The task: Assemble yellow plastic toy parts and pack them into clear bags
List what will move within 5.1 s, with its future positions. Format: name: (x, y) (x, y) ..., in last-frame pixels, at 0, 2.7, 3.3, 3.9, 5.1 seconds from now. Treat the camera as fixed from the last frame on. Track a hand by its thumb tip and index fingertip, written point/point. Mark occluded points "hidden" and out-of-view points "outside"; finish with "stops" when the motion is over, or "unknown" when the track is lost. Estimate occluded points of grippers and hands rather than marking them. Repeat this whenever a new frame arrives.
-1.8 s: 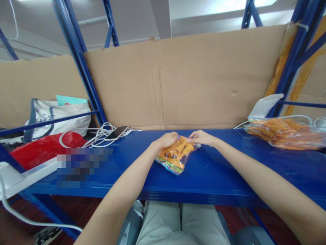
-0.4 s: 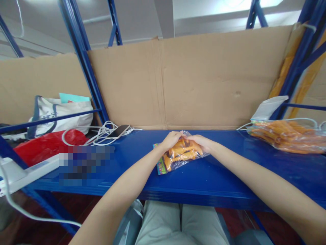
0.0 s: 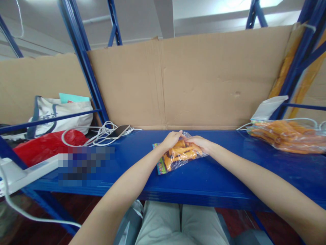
clear plastic bag with colorful header: (179, 153) (284, 123) stops
bunch of yellow plastic toy parts: (181, 152) (284, 124) stops
left hand: (182, 130)/(187, 140) (175, 131)/(175, 136) (147, 132)/(142, 126) (136, 132)/(127, 127) (160, 135)/(164, 136)
right hand: (182, 141)/(183, 142) (299, 113)/(303, 115) (214, 139)/(213, 136) (216, 140)/(214, 139) (217, 141)/(214, 139)

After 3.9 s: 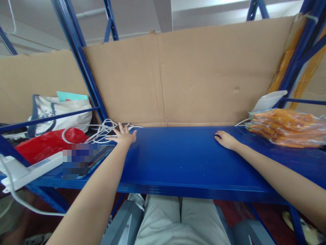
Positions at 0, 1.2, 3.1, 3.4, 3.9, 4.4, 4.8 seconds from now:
clear plastic bag with colorful header: (283, 118) (283, 118) hidden hidden (190, 118) (189, 127) (185, 126)
bunch of yellow plastic toy parts: (282, 119) (282, 119) hidden hidden (191, 118) (190, 126) (185, 126)
left hand: (135, 129)/(127, 124) (160, 132)/(163, 133) (160, 132)/(163, 134) (163, 126)/(166, 127) (162, 111)/(175, 116) (173, 125)/(176, 127) (171, 126)/(175, 126)

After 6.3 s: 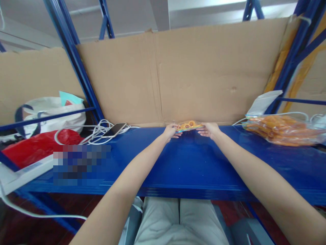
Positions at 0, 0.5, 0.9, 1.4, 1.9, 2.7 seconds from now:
clear plastic bag with colorful header: (188, 126) (195, 121) (195, 117) (196, 114) (196, 112) (191, 73)
bunch of yellow plastic toy parts: (189, 126) (194, 123) (194, 122) (194, 122) (197, 129) (194, 134)
left hand: (178, 128)/(180, 126) (184, 116)/(182, 112) (183, 112)/(182, 105) (182, 108)/(181, 101) (181, 106)/(182, 100) (164, 59)/(165, 66)
right hand: (201, 124)/(198, 124) (210, 115)/(206, 115) (211, 104)/(208, 103) (210, 94)/(206, 94) (208, 88)/(207, 91) (212, 55)/(215, 64)

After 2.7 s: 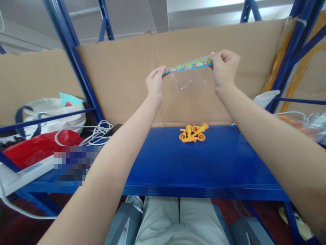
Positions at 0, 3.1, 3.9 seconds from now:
clear plastic bag with colorful header: (190, 73) hidden (134, 132)
bunch of yellow plastic toy parts: (194, 133) (204, 130) (207, 131)
yellow plastic toy horn piece: hidden (189, 131) (180, 136)
right hand: (210, 56)/(213, 64) (193, 133)/(192, 130) (186, 136)/(177, 135)

